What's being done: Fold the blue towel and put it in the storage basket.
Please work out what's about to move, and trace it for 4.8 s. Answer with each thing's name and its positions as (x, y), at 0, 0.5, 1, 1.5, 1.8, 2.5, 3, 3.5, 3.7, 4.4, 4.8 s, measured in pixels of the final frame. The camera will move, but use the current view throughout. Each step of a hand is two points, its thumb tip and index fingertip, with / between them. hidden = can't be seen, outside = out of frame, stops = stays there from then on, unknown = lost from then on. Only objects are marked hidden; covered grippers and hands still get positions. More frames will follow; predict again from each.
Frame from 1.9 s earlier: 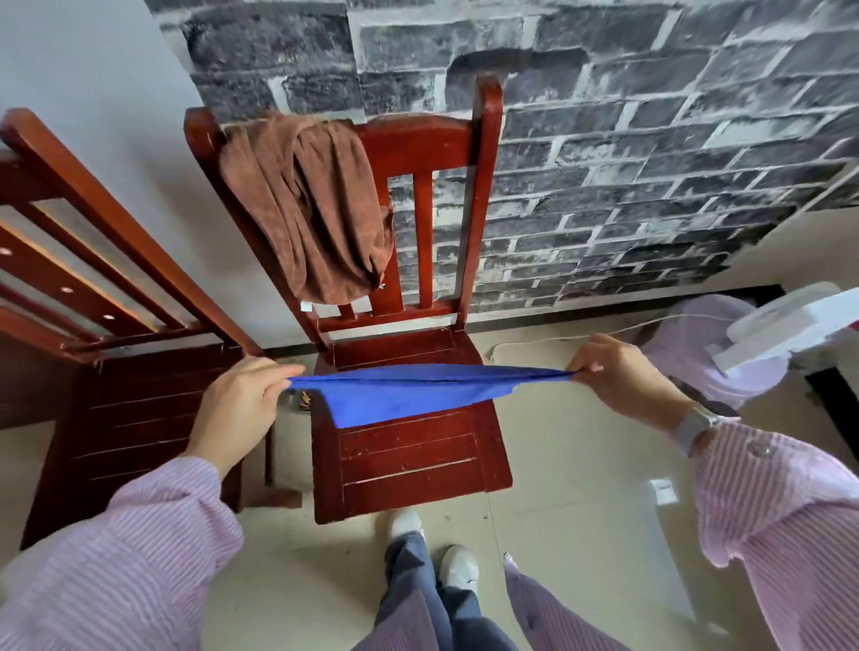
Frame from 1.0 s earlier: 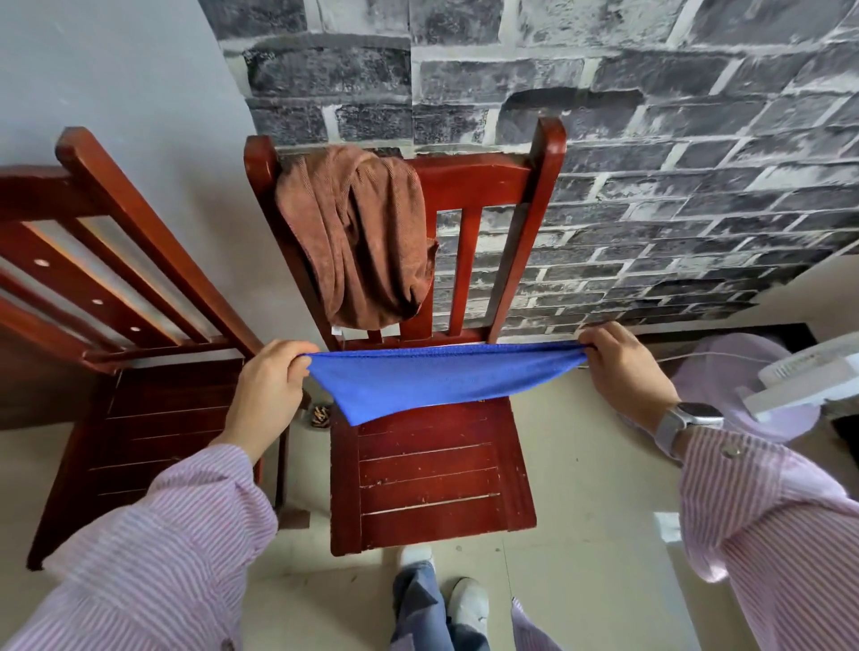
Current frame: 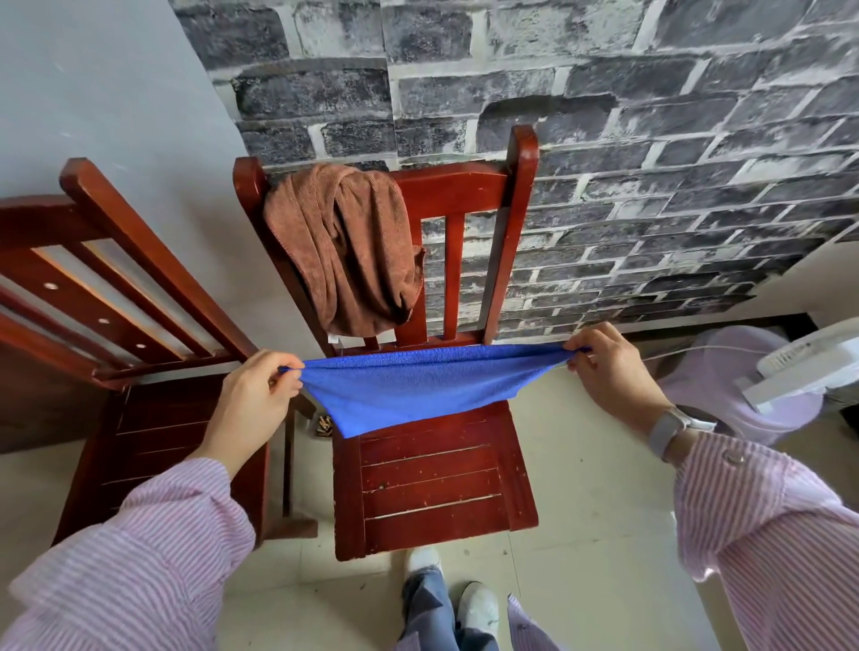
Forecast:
blue towel: (423, 384) (420, 399) (416, 375) (418, 428) (428, 477) (423, 455) stops
left hand: (291, 370)/(304, 370) (274, 379)/(285, 377) (276, 352)/(288, 345) (310, 489)/(318, 491) (330, 562)/(343, 561) (340, 432)/(348, 424) (342, 427)/(348, 422) (346, 421)/(351, 416) (353, 420)/(356, 414) (344, 427)/(335, 427) (347, 464)/(335, 454)
right hand: (582, 353)/(566, 346) (567, 353)/(556, 342) (561, 312)/(554, 311) (542, 452)/(544, 454) (541, 533)/(539, 536) (495, 412)/(491, 408) (492, 411)/(490, 404) (499, 407)/(496, 401) (505, 414)/(497, 404) (499, 396)/(499, 387) (465, 440)/(463, 417)

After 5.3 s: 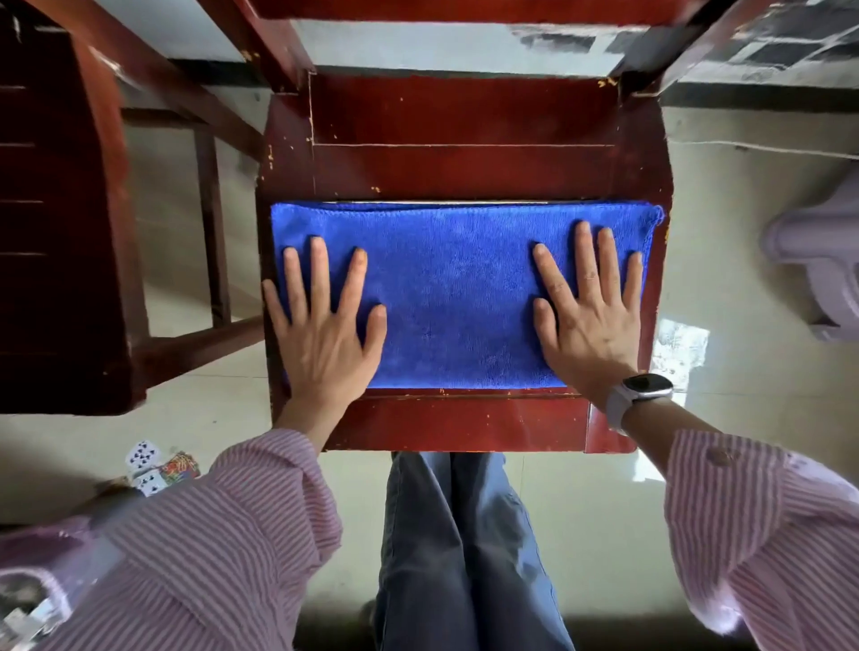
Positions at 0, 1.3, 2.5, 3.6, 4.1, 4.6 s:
blue towel: (459, 295) (465, 297) (369, 301) (358, 312) (350, 308) (374, 292)
left hand: (375, 306)/(354, 252) (449, 335)/(436, 273) (301, 280)/(299, 294) (292, 342)/(298, 351) (286, 355)/(282, 376) (349, 311)/(329, 259)
right hand: (539, 294)/(540, 242) (626, 292)/(619, 306) (417, 322)/(406, 265) (282, 202)/(286, 183) (267, 194)/(270, 161) (403, 291)/(405, 237)

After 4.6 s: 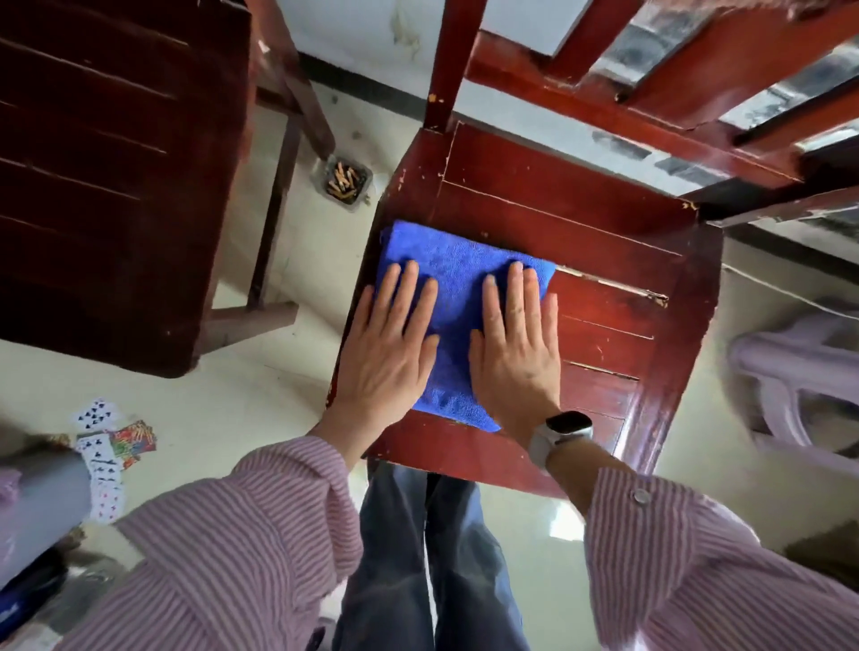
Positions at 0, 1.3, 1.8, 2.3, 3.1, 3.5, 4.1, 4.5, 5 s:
blue towel: (456, 322) (534, 337) (605, 397) outside outside outside outside outside outside
left hand: (429, 334)/(422, 282) (475, 295)/(462, 295) (547, 337)/(540, 329) outside outside outside outside outside outside
right hand: (484, 328)/(497, 282) (597, 348)/(590, 362) (693, 405)/(685, 397) outside outside outside outside outside outside

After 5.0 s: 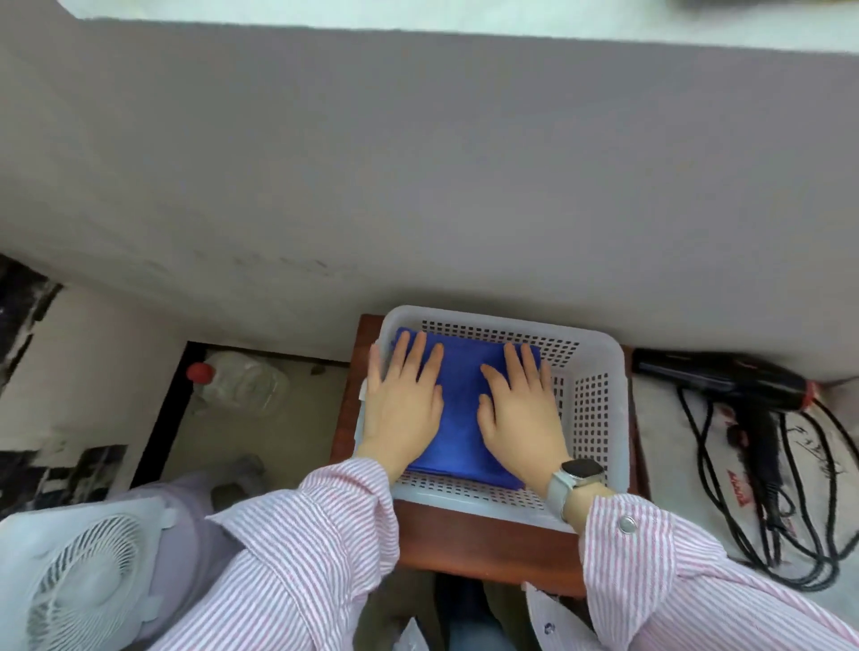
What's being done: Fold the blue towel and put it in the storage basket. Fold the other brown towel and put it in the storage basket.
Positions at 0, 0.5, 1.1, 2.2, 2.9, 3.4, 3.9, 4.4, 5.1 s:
blue towel: (462, 405) (410, 412) stops
left hand: (433, 389)/(426, 358) outside unknown
right hand: (485, 399)/(487, 382) outside/(100, 638) unknown

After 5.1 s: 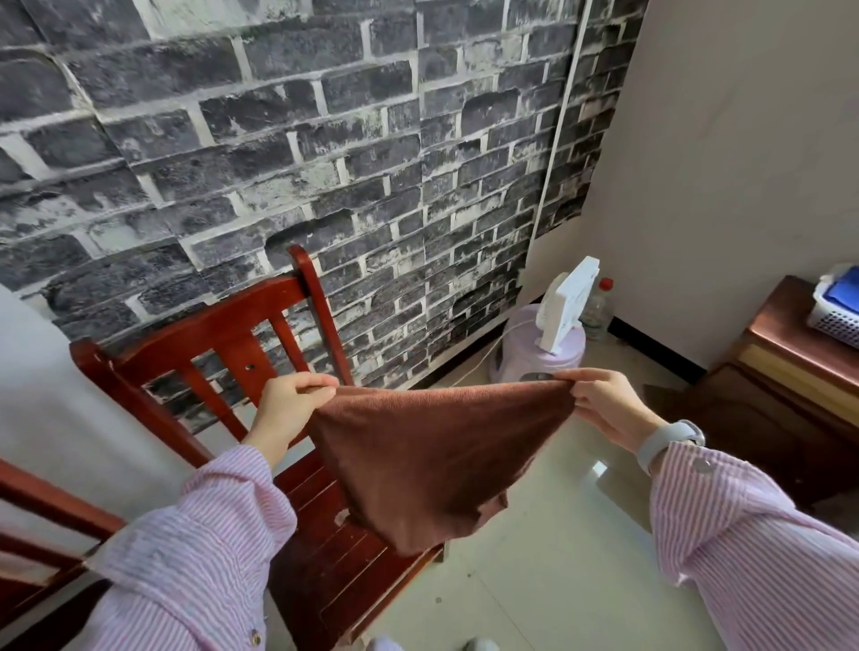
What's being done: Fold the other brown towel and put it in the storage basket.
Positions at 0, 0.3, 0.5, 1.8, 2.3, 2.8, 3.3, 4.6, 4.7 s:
brown towel: (429, 456) (429, 430) (438, 424) (321, 466) (345, 491) (344, 485) (337, 464) (338, 460) (335, 456)
left hand: (331, 388)/(340, 379) (324, 390)/(329, 371) (324, 412)/(324, 408) (266, 568)/(277, 563) (304, 584)/(309, 582) (302, 487)/(297, 471) (306, 535)/(311, 535) (288, 494)/(284, 498) (279, 505)/(282, 503)
right hand: (574, 395)/(551, 377) (564, 374)/(546, 360) (561, 388)/(550, 387) (446, 493)/(440, 494) (448, 517)/(441, 521) (398, 441)/(395, 434) (410, 489)/(406, 490) (420, 437)/(420, 439) (420, 432)/(416, 431)

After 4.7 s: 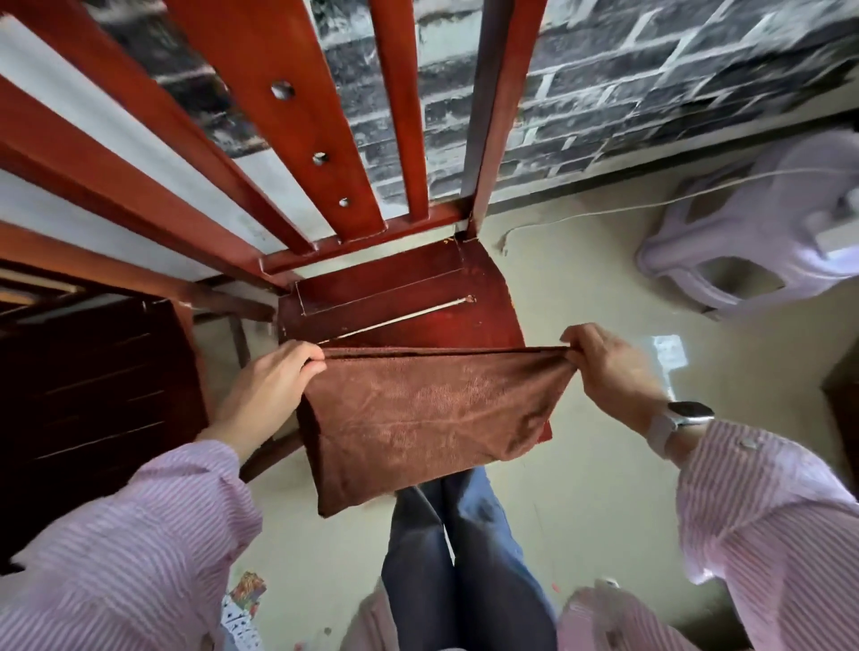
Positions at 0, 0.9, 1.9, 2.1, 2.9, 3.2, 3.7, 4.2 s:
brown towel: (429, 416) (379, 233) (374, 280) (374, 325) (365, 333) (404, 401) (407, 385) (406, 371)
left hand: (316, 367)/(321, 363) outside (29, 325)/(62, 308) outside/(24, 261) (115, 412)/(132, 398) (277, 502)/(293, 495) (302, 410)/(305, 406) (291, 339)/(296, 337)
right hand: (573, 346)/(565, 336) outside (720, 214)/(698, 197) (708, 136)/(688, 135) (623, 314)/(620, 306) (564, 459)/(553, 454) (522, 374)/(519, 376) (496, 299)/(492, 296)

